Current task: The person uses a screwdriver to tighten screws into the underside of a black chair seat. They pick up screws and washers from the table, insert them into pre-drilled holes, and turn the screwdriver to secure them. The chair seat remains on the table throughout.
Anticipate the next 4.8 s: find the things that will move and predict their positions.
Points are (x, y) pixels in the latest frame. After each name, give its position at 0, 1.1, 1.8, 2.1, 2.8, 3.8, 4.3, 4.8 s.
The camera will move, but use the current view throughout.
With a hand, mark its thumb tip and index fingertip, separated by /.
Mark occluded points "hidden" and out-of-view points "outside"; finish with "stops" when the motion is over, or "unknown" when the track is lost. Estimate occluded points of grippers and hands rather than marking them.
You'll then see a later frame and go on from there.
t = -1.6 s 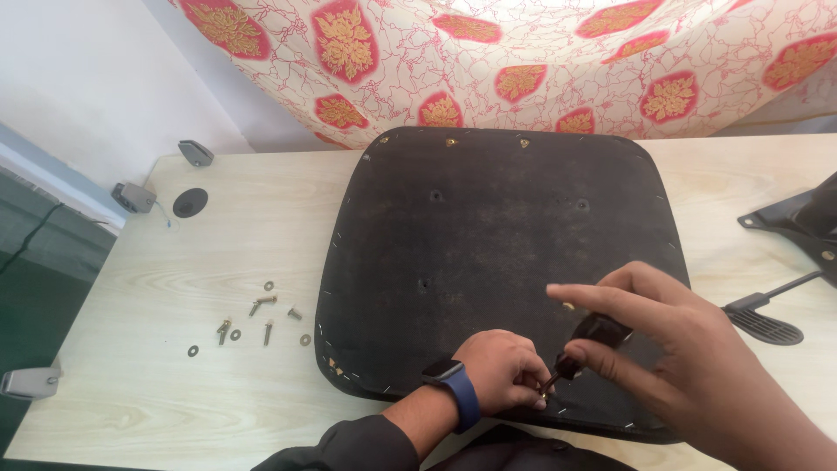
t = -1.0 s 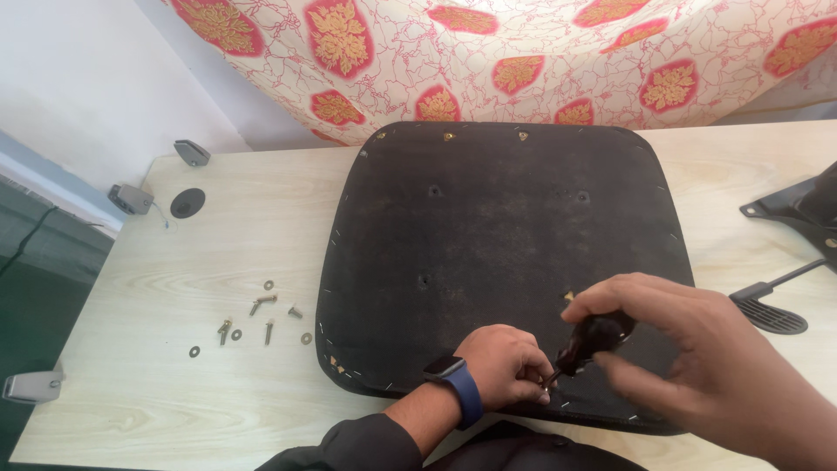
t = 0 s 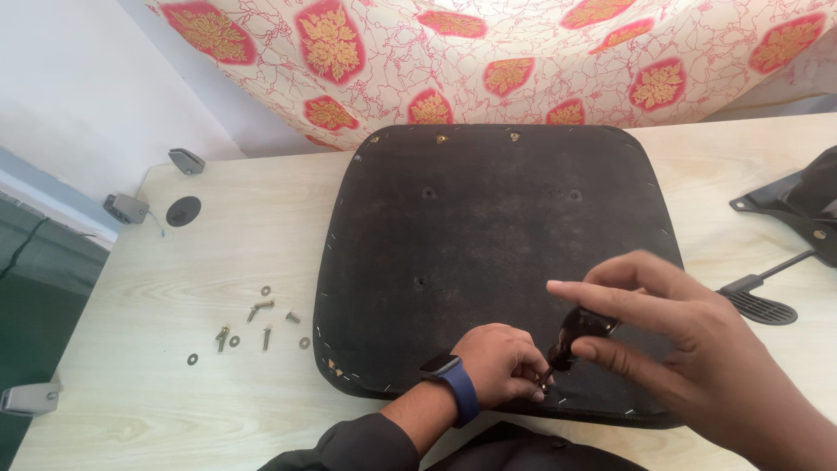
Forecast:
black-handled screwdriver: (573, 338) (570, 335) (576, 328) (579, 333) (563, 326) (557, 350) (566, 341) (576, 341)
right hand: (588, 355)/(560, 290) (578, 364)/(570, 298) (602, 342)/(576, 285) (596, 346)/(574, 302) (591, 350)/(572, 276) (554, 376)/(532, 315) (557, 369)/(543, 312) (566, 372)/(545, 306)

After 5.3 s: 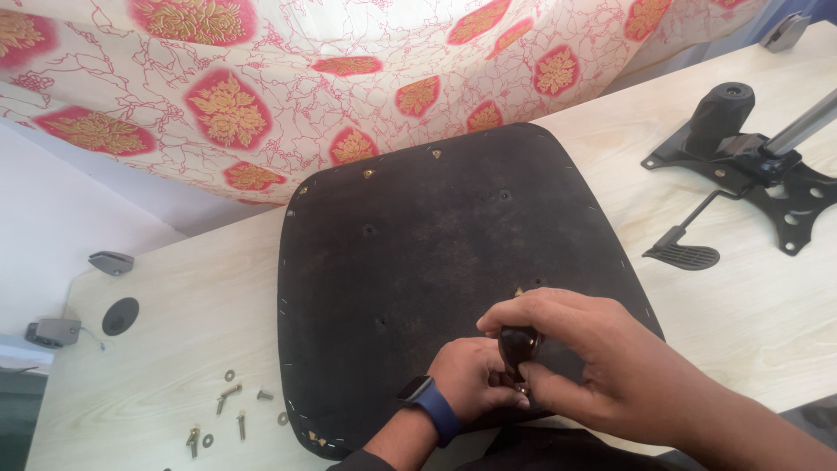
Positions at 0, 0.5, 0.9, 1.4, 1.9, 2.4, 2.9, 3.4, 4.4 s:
black-handled screwdriver: (518, 351) (508, 350) (518, 346) (518, 354) (526, 369) (511, 372) (512, 365) (522, 353) (521, 347)
right hand: (525, 374)/(488, 327) (517, 374)/(482, 325) (522, 368)/(484, 321) (510, 376)/(484, 336) (505, 406)/(509, 363) (520, 409)/(486, 374) (526, 396)/(494, 355) (522, 382)/(500, 337) (534, 360)/(501, 331)

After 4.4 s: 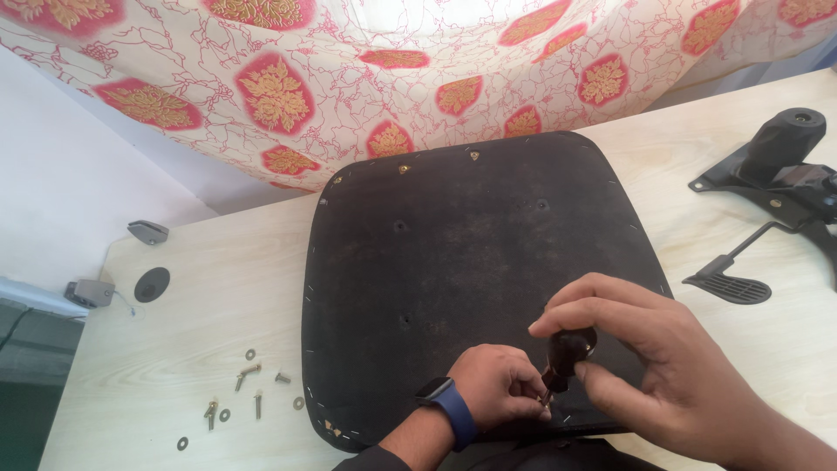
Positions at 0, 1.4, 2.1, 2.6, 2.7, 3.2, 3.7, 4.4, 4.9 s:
right hand: (576, 372)/(543, 339) (556, 379)/(535, 342) (584, 371)/(541, 314) (579, 374)/(540, 310) (584, 375)/(546, 318) (599, 372)/(548, 293) (575, 366)/(559, 300) (561, 381)/(543, 325) (563, 366)/(536, 317)

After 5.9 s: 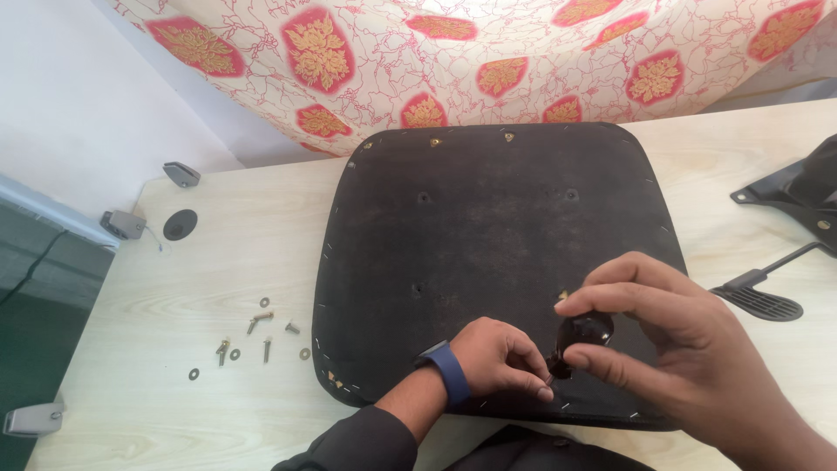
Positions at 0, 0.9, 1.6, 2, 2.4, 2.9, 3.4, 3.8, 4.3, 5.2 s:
black-handled screwdriver: (578, 340) (576, 339) (593, 341) (598, 347) (603, 345) (600, 350) (594, 351) (595, 355) (596, 359) (576, 362)
left hand: (547, 395)/(544, 382) (542, 395)/(541, 380) (545, 400)/(549, 376) (544, 398)/(545, 382) (547, 407)/(544, 386) (558, 404)/(551, 388) (548, 390)/(553, 387) (549, 390)/(545, 390) (549, 394)/(552, 389) (538, 410)/(541, 393)
right hand: (581, 360)/(565, 307) (592, 354)/(567, 302) (591, 354)/(569, 310) (587, 374)/(564, 315) (595, 360)/(575, 315) (605, 372)/(563, 316) (588, 368)/(566, 335) (573, 391)/(556, 337) (574, 402)/(556, 344) (578, 397)/(545, 346)

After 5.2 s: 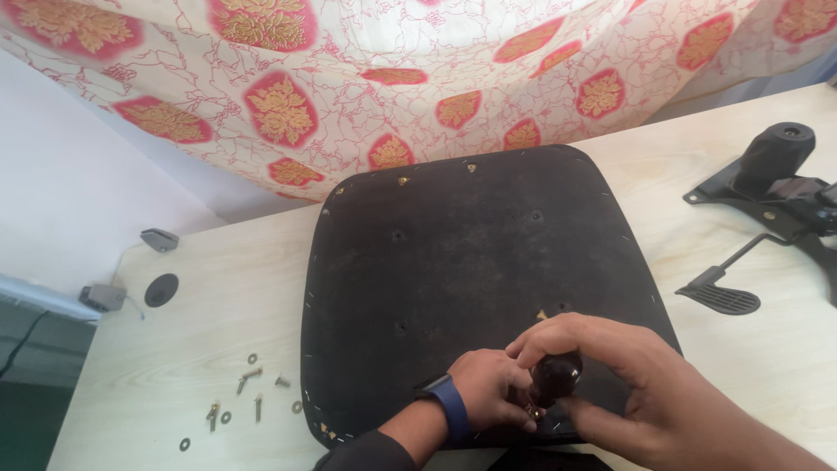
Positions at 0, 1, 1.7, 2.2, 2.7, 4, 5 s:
black-handled screwdriver: (552, 379) (553, 377) (569, 381) (553, 384) (539, 367) (550, 367) (549, 380)
left hand: (532, 428)/(534, 411) (522, 425)/(542, 415) (535, 418)/(533, 405) (527, 403)/(531, 394) (525, 405)/(530, 390) (538, 437)/(531, 415) (532, 409)/(539, 400)
right hand: (558, 413)/(522, 367) (566, 406)/(547, 364) (554, 411)/(549, 362) (572, 415)/(549, 358) (549, 392)/(525, 330) (552, 386)/(525, 314) (565, 401)/(536, 371)

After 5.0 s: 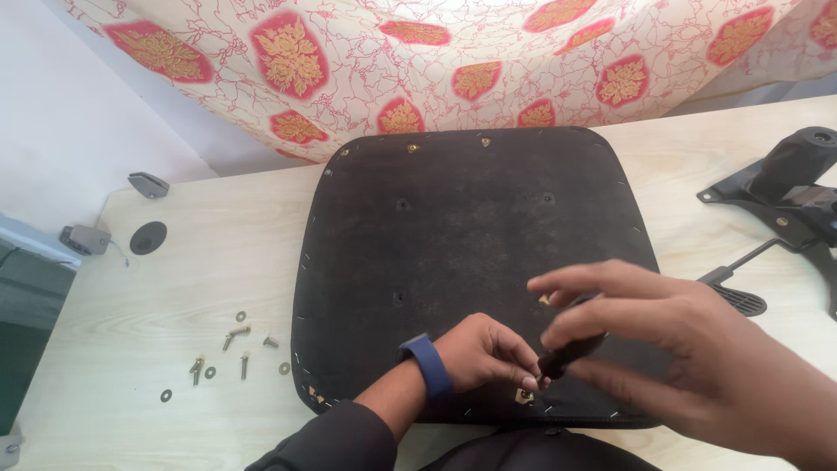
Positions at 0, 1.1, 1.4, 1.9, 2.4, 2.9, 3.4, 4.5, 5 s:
black-handled screwdriver: (566, 351) (566, 349) (575, 343) (566, 341) (564, 323) (568, 320) (573, 325) (562, 333) (561, 330)
left hand: (535, 383)/(543, 376) (534, 388)/(540, 380) (538, 386)/(536, 376) (532, 376)/(552, 353) (554, 360)/(569, 316) (552, 355)/(580, 318) (559, 370)/(584, 331) (551, 369)/(563, 324) (546, 366)/(573, 324)
right hand: (581, 373)/(553, 341) (575, 388)/(551, 324) (575, 376)/(549, 312) (588, 360)/(555, 307) (586, 342)/(569, 283) (576, 321)/(600, 282) (590, 345)/(590, 296) (582, 349)/(547, 297) (592, 330)/(556, 295)

